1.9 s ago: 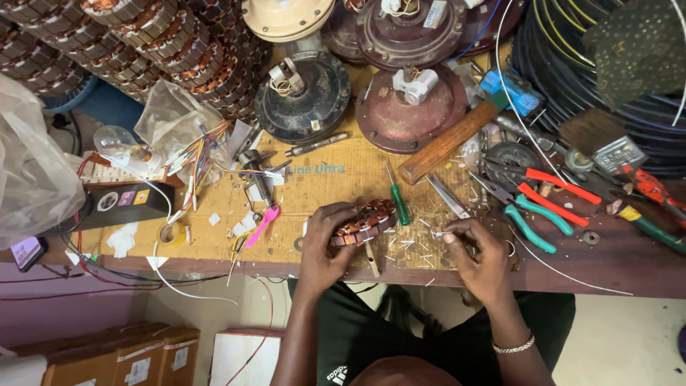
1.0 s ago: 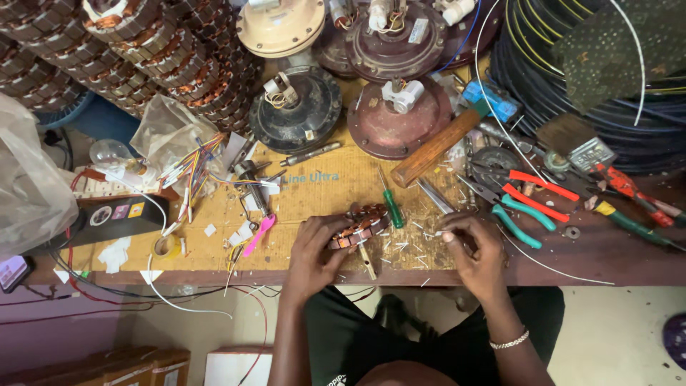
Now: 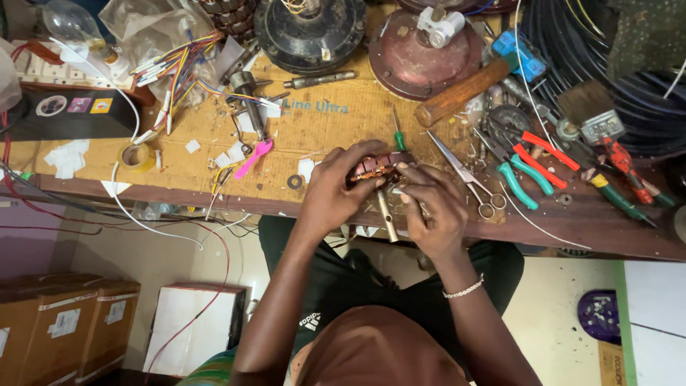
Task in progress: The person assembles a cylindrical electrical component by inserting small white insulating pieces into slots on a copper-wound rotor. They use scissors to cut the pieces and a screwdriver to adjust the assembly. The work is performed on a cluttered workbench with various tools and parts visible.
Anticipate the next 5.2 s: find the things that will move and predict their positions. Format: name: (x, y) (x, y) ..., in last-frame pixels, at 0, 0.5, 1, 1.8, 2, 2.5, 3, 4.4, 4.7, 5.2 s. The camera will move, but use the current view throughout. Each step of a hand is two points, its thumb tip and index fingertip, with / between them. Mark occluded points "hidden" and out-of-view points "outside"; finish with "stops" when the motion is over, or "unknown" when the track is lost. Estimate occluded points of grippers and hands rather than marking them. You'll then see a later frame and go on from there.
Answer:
copper-wound rotor with shaft: (377, 168) (376, 161) (370, 156) (373, 152) (375, 153) (381, 165) (389, 160) (385, 156) stops
left hand: (379, 184)/(381, 142) (381, 174)/(383, 138) (373, 169)/(380, 133) (355, 175)/(365, 155) (364, 171)/(367, 160) (385, 177)/(390, 141) (385, 168)/(393, 135) (384, 171)/(396, 137) (386, 171)/(394, 137) (385, 171)/(390, 138)
right hand: (406, 191)/(407, 188) (396, 190)/(396, 185) (386, 180)/(395, 177) (381, 179)/(389, 174) (385, 179)/(392, 176) (396, 186)/(403, 183) (401, 182)/(412, 181) (418, 160)/(414, 151) stops

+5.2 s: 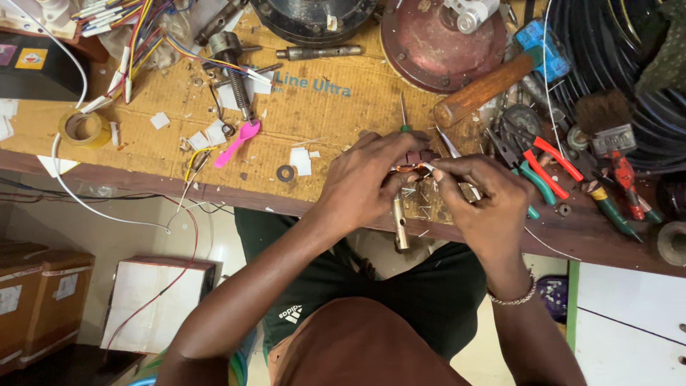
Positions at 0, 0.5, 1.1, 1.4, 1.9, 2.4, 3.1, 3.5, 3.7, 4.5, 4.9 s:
copper-wound rotor with shaft: (405, 164) (403, 166) (406, 166) (412, 167) (409, 164) (399, 162) (413, 165) (421, 166) (423, 163) (412, 160) (414, 169)
small white insulating piece: (428, 166) (420, 173) (422, 174) (423, 174) (421, 172) (416, 169) (422, 174) (427, 174) (429, 173) (421, 172) (412, 184)
left hand: (405, 177)/(418, 143) (412, 183)/(420, 149) (408, 181)/(420, 147) (410, 180)/(423, 146) (411, 180)/(416, 152) (403, 173)/(417, 154) (404, 176)/(427, 151) (410, 176)/(423, 159) (404, 176)/(418, 156) (399, 175)/(397, 168) (407, 182)/(414, 155)
right hand: (442, 171)/(442, 161) (435, 177)/(435, 164) (435, 178)/(439, 170) (436, 182)/(436, 173) (422, 198)/(430, 171) (431, 176)/(433, 167) (436, 183)/(437, 173) (436, 188)/(437, 178) (438, 186)/(439, 176) (434, 181)/(426, 173) (424, 181)/(421, 177)

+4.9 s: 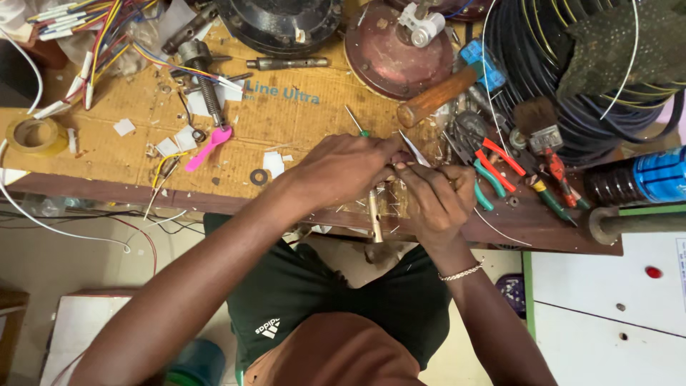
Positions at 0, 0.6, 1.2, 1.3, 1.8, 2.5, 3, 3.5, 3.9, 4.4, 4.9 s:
copper-wound rotor with shaft: (394, 159) (377, 181) (372, 189) (373, 188) (372, 185) (386, 174) (390, 160) (384, 164) (388, 169) (394, 169) (382, 165)
green-handled screwdriver: (363, 132) (363, 132) (363, 132) (363, 132) (363, 132) (363, 132) (383, 138) (468, 169) (446, 177) (448, 180) (476, 193)
small white insulating piece: (394, 171) (383, 189) (378, 197) (378, 197) hidden hidden hidden hidden hidden hidden hidden
left hand: (389, 172)/(393, 147) (381, 197)/(370, 164) (376, 195)/(363, 172) (378, 196)/(362, 173) (381, 202)/(365, 180) (386, 187)/(377, 161) (382, 170)/(382, 143) (384, 176)/(381, 147) (390, 181)/(387, 155) (390, 182)/(390, 155) (379, 177)/(375, 149)
right hand: (404, 169)/(402, 164) (390, 194)/(392, 161) (384, 198)/(387, 169) (384, 197)/(388, 169) (386, 203)/(390, 182) (425, 161)/(420, 142) (405, 168)/(404, 134) (506, 165)/(500, 164) (472, 172)/(476, 175) (474, 172)/(483, 178) (525, 194)/(524, 191)

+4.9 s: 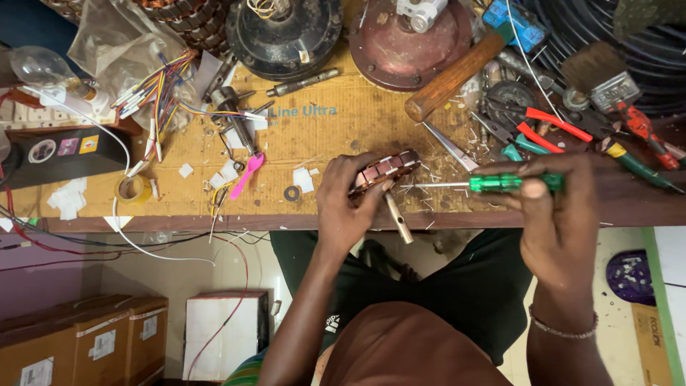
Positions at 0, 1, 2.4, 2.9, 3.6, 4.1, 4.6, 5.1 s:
green-handled screwdriver: (488, 183) (469, 187) (466, 161) (427, 160) (431, 159) (443, 165) (446, 170) (455, 158)
left hand: (384, 184)/(372, 158) (378, 184)/(371, 157) (376, 185)/(370, 162) (387, 183)/(378, 152) (387, 179)/(381, 153) (390, 179)/(383, 152) (390, 182)/(388, 152) (382, 185)/(365, 139)
right hand: (530, 178)/(535, 173) (450, 194)/(487, 122) (458, 163)/(498, 121) (414, 169)/(436, 144) (426, 164)/(437, 145) (440, 169)/(454, 148) (449, 176)/(458, 158) (462, 164)/(461, 146)

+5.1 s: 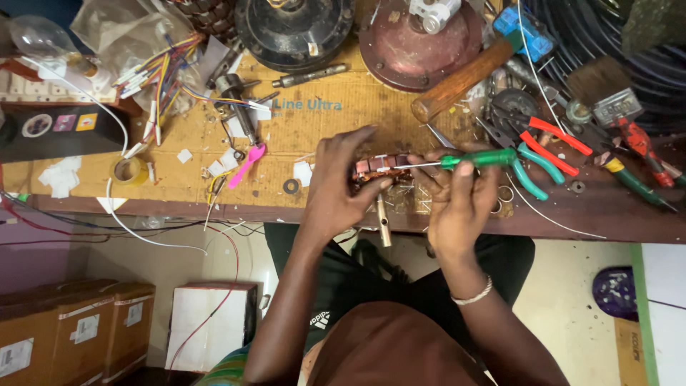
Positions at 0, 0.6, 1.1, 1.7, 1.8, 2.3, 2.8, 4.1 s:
copper-wound rotor with shaft: (381, 167) (377, 167) (371, 166) (368, 161) (368, 160) (371, 161) (369, 157) (368, 154)
green-handled screwdriver: (458, 161) (454, 157) (423, 157) (433, 157) (457, 146) (451, 141) (423, 170) (423, 131)
left hand: (382, 184)/(368, 135) (387, 179)/(380, 152) (386, 178)/(380, 147) (383, 173)/(375, 141) (383, 172)/(373, 143) (384, 172)/(374, 140) (378, 168)/(378, 134) (365, 181)/(360, 135)
right hand: (465, 167)/(464, 149) (458, 159)/(458, 139) (420, 159)/(427, 144) (429, 157)/(440, 139) (453, 147)/(460, 132) (449, 140)/(457, 123) (414, 166)/(422, 154) (429, 140)/(431, 111)

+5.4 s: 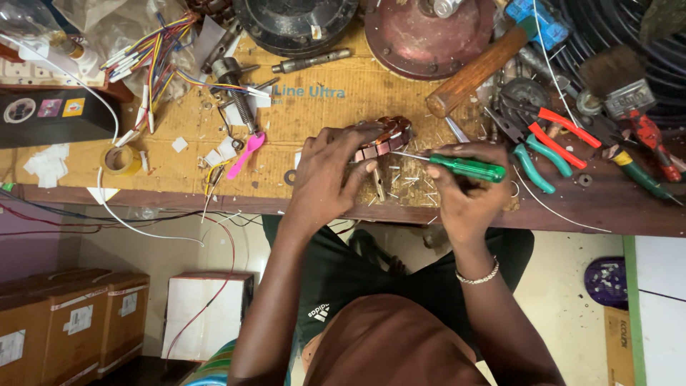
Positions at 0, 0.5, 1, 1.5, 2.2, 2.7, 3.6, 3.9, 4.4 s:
green-handled screwdriver: (448, 163) (443, 182) (447, 175) (495, 148) hidden hidden (451, 136) stops
metal scissors: (464, 140) (464, 140) (464, 140) (464, 140) (464, 140) (464, 140) (464, 140) (482, 156) (443, 213)
small white insulating piece: hidden hidden hidden hidden hidden hidden (311, 202) (309, 220) (330, 239)
left hand: (373, 164)/(372, 131) (389, 159)/(396, 125) (391, 160)/(403, 126) (391, 175)/(389, 119) (370, 169)/(376, 124) (377, 169)/(383, 131) (320, 220)/(304, 194) (304, 219)/(306, 214) (325, 239)/(326, 232)
right hand: (428, 162)/(461, 152) (429, 172)/(437, 165) (435, 166)/(440, 163) (478, 153)/(476, 154) (398, 162)/(397, 114) (398, 165)/(385, 123) (521, 199)/(520, 193) (495, 201)/(510, 187) (489, 259)/(509, 220)

